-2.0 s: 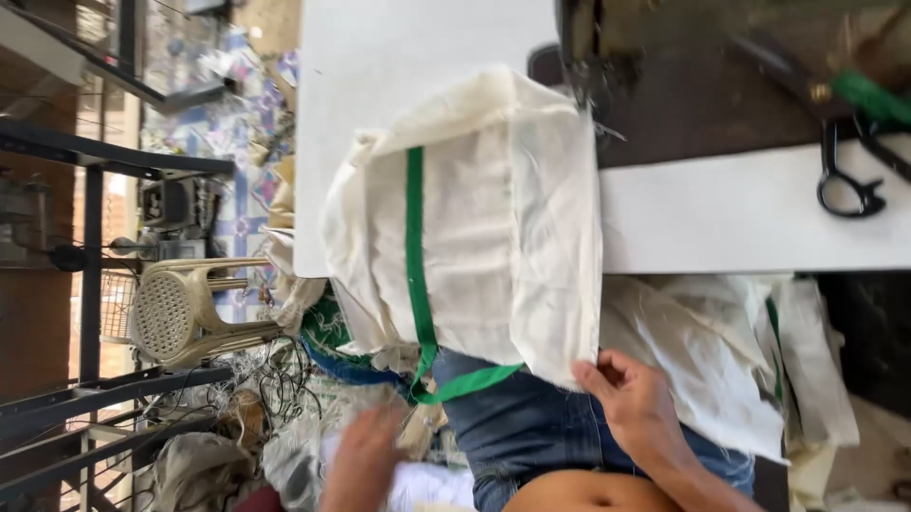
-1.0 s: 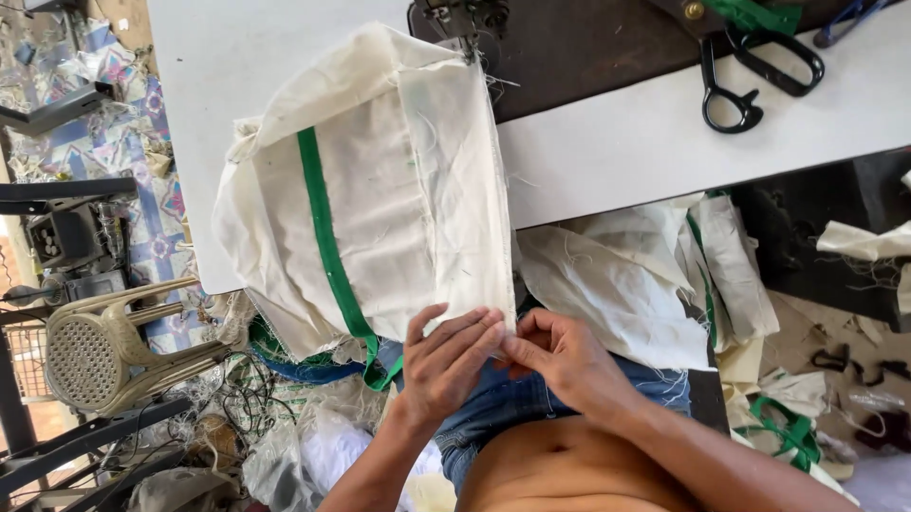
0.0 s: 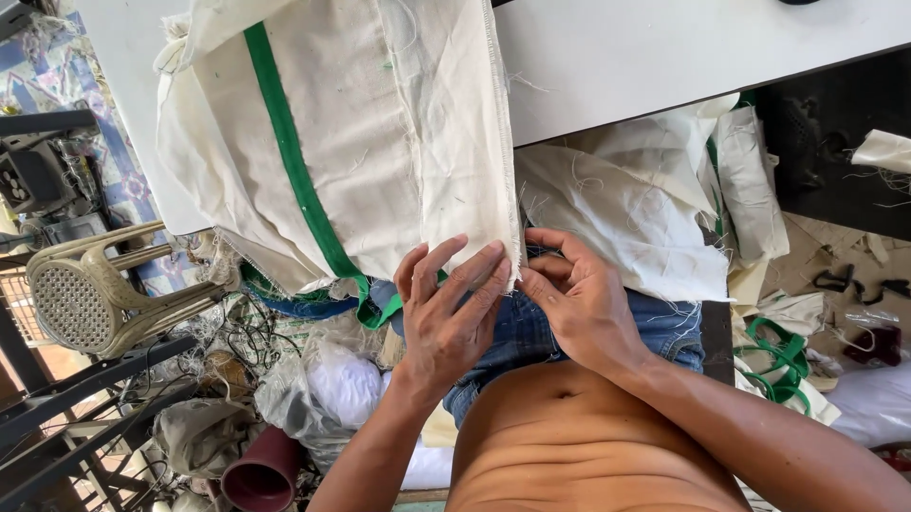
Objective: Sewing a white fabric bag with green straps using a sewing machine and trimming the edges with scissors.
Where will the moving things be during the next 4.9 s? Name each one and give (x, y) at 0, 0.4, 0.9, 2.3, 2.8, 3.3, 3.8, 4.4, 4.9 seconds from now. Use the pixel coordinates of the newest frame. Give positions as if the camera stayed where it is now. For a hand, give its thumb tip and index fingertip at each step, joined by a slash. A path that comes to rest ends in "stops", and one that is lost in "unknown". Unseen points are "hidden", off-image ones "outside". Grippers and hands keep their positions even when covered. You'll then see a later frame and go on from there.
white fabric bag with green straps: (349, 135) (349, 138) (347, 135) (333, 101) (326, 109) (325, 109) (326, 98) (318, 74) (313, 72)
left hand: (504, 277)/(512, 268) (507, 275)/(515, 267) (506, 274)/(512, 261) (490, 257)/(501, 263) (485, 258)/(500, 259) (489, 255)/(498, 257) (496, 238)/(495, 252) (513, 232)/(501, 222) (466, 95)/(476, 14)
right hand: (519, 274)/(521, 235) (528, 264)/(525, 223) (515, 275)/(519, 230) (512, 180)/(517, 90) (515, 176)/(513, 95) (518, 176)/(509, 95) (517, 173)/(505, 91) (513, 159)/(506, 94) (512, 149)/(506, 82)

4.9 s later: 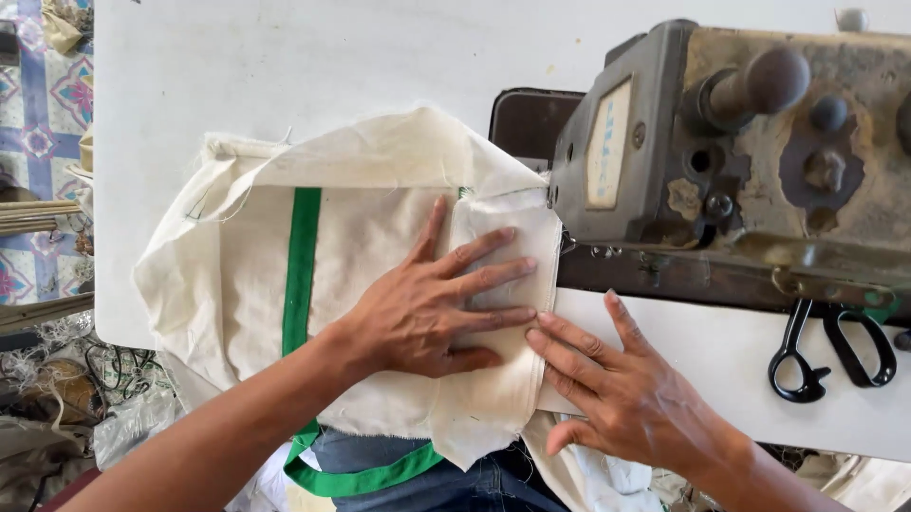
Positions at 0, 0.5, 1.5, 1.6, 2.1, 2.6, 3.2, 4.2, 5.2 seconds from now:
white fabric bag with green straps: (356, 277) (356, 206) (364, 217) (358, 201) (376, 225) (372, 223) (366, 207) (358, 219) (355, 210)
left hand: (503, 361)/(542, 311) (511, 268)/(547, 222) (508, 283)/(538, 238) (512, 266)/(542, 223) (519, 316)/(546, 249) (515, 314)/(549, 262) (522, 304)/(551, 238) (507, 355)/(537, 263) (516, 358)/(535, 272)
right hand: (536, 450)/(542, 362) (558, 342)/(551, 259) (546, 358)/(553, 254) (550, 341)/(559, 231) (556, 373)/(565, 256) (545, 378)/(563, 266) (556, 383)/(561, 289) (535, 409)/(538, 391) (527, 379)/(523, 389)

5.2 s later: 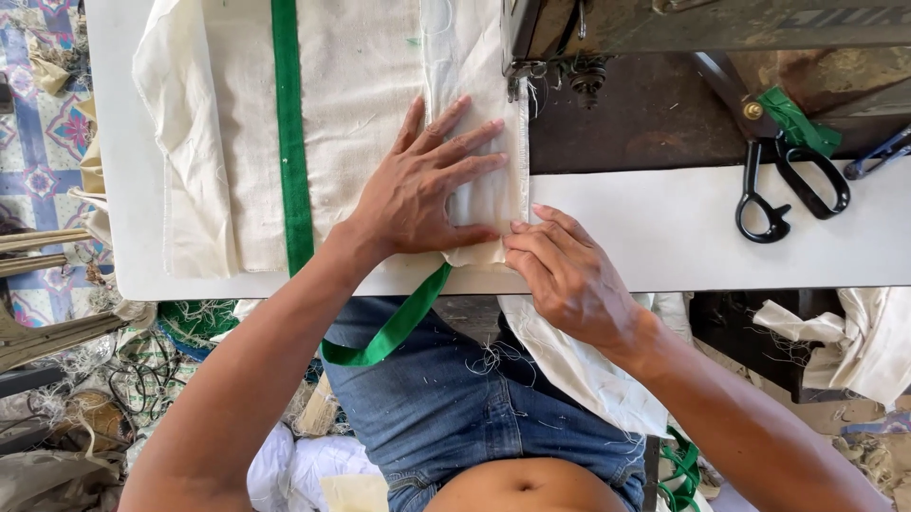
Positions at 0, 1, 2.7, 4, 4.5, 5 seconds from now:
white fabric bag with green straps: (335, 107) (323, 22) (327, 40) outside outside (153, 35)
left hand: (501, 236)/(506, 156) (497, 164)/(514, 111) (496, 148)/(495, 120) (493, 55)/(502, 43) (494, 22)/outside (343, 37)/outside
right hand: (512, 247)/(510, 255) (493, 254)/(500, 181) (840, 191)/outside outside unknown

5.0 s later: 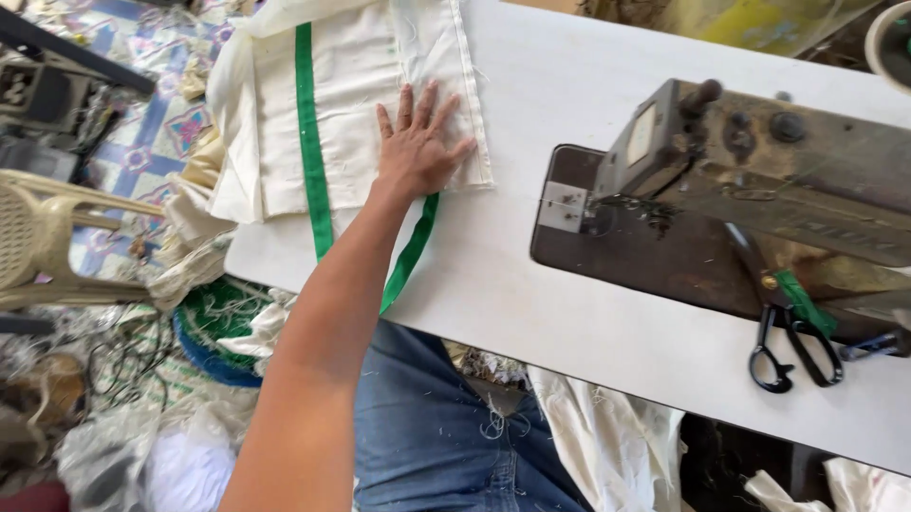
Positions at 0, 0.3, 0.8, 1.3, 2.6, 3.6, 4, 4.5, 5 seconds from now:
white fabric bag with green straps: (349, 100) (333, 184) (329, 192) (346, 185) (388, 224) (396, 223) (400, 239) stops
large black scissors: (776, 302) (765, 293) (745, 313) (519, 368) (525, 385) (525, 394) (525, 387) (528, 380) (527, 390)
left hand: (474, 139)/(456, 94) (472, 221)/(449, 168) (466, 248)/(451, 179) (477, 259)/(461, 182) (496, 326)/(483, 240) (499, 337)/(485, 252) (502, 354)/(490, 269) (503, 360)/(490, 274) (502, 363)/(488, 276)
right hand: (889, 359)/(867, 351) (780, 358)/(777, 317) (752, 357)/(767, 321) (512, 444)/(530, 396) (480, 467)/(529, 412) (495, 476)/(525, 423) (474, 470)/(530, 414) (476, 457)/(529, 408) (487, 477)/(529, 420)

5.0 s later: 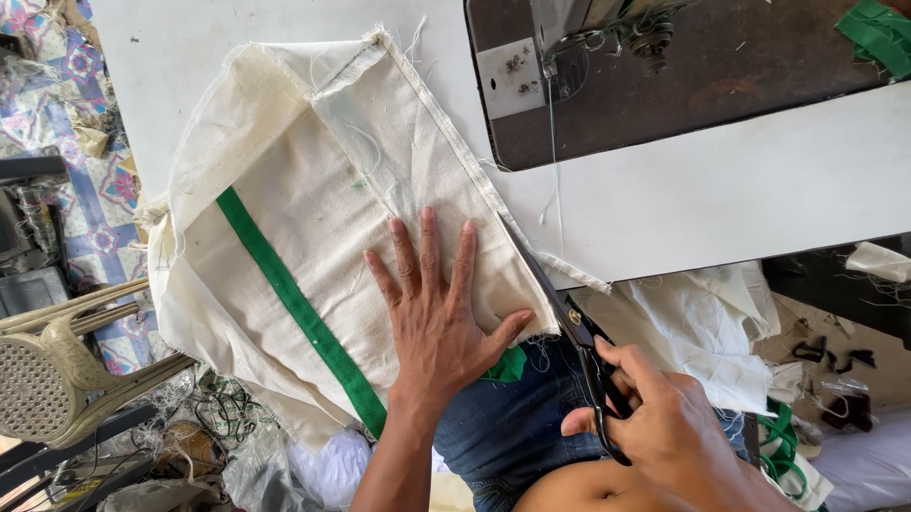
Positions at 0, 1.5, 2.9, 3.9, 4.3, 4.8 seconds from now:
white fabric bag with green straps: (344, 235) (364, 271) (376, 284) (391, 324) stops
large black scissors: (578, 326) (566, 310) (567, 316) (555, 301) (557, 301) (551, 291)
left hand: (535, 312)/(471, 224) (465, 230)/(411, 159) (480, 258)/(424, 187) (506, 307)/(460, 235) stops
right hand: (574, 424)/(595, 345) (567, 390)/(579, 326) (558, 408)/(577, 343) (533, 398)/(566, 326) (529, 399)/(568, 323) (525, 385)/(562, 317)

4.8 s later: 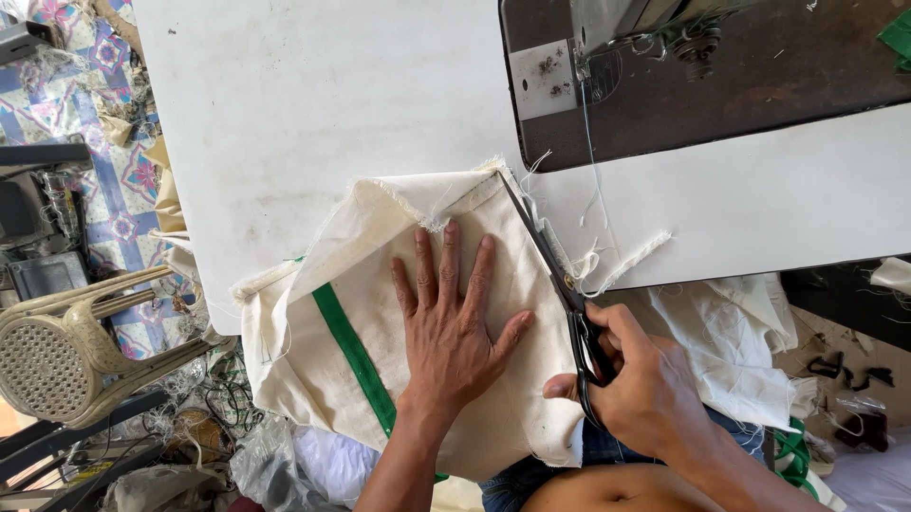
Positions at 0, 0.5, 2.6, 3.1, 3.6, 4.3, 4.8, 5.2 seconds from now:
white fabric bag with green straps: (416, 321) (426, 327) (290, 133) (339, 201) (345, 209) (337, 211) (336, 208) (353, 216)
large black scissors: (572, 293) (573, 286) hidden (580, 330) (644, 338) (606, 327) (607, 332) (602, 327)
left hand: (531, 311)/(489, 238) (534, 319)/(494, 244) (430, 65)/(405, 96) (484, 252)/(462, 244) (505, 259)/(471, 241) (525, 262)/(484, 232) (526, 262)/(485, 233) (546, 298)/(507, 265)

